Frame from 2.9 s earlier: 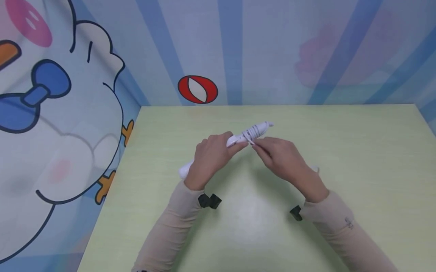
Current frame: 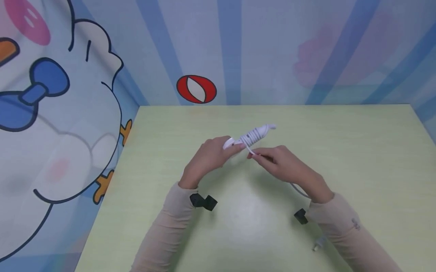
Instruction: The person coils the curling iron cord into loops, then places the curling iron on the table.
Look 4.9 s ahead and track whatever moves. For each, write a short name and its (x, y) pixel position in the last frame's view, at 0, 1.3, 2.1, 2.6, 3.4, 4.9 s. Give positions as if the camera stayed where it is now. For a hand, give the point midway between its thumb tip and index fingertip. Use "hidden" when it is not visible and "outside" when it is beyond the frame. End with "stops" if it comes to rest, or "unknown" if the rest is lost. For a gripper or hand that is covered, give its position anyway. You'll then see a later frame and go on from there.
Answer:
white curling iron with cord: (230, 147) (247, 187) (231, 156) (233, 144) (241, 165) (232, 149)
left hand: (237, 148) (254, 192) (243, 158) (240, 143) (248, 167) (240, 150)
right hand: (248, 157) (260, 170) (254, 153) (253, 155) unknown

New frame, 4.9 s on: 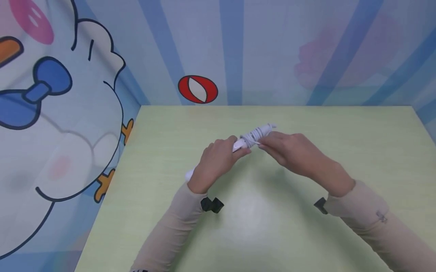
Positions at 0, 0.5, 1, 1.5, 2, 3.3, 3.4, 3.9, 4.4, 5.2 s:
white curling iron with cord: (232, 150) (234, 146) (239, 151) (246, 172) (250, 186) (241, 153) (241, 152) (243, 153) (249, 169) (254, 181)
left hand: (241, 151) (241, 146) (246, 151) (251, 174) (257, 191) (249, 148) (248, 147) (249, 151) (253, 171) (258, 185)
right hand: (257, 149) (256, 155) (259, 160) (264, 169) (264, 161) (257, 154) (257, 155) (258, 164) (263, 163) (263, 168)

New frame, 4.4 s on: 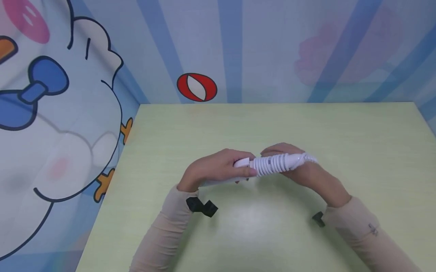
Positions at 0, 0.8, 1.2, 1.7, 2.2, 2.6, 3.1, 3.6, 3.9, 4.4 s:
white curling iron with cord: (249, 168) (254, 180) (255, 180) (254, 180) (256, 177) stops
left hand: (253, 170) (258, 184) (259, 181) (257, 181) (256, 176) stops

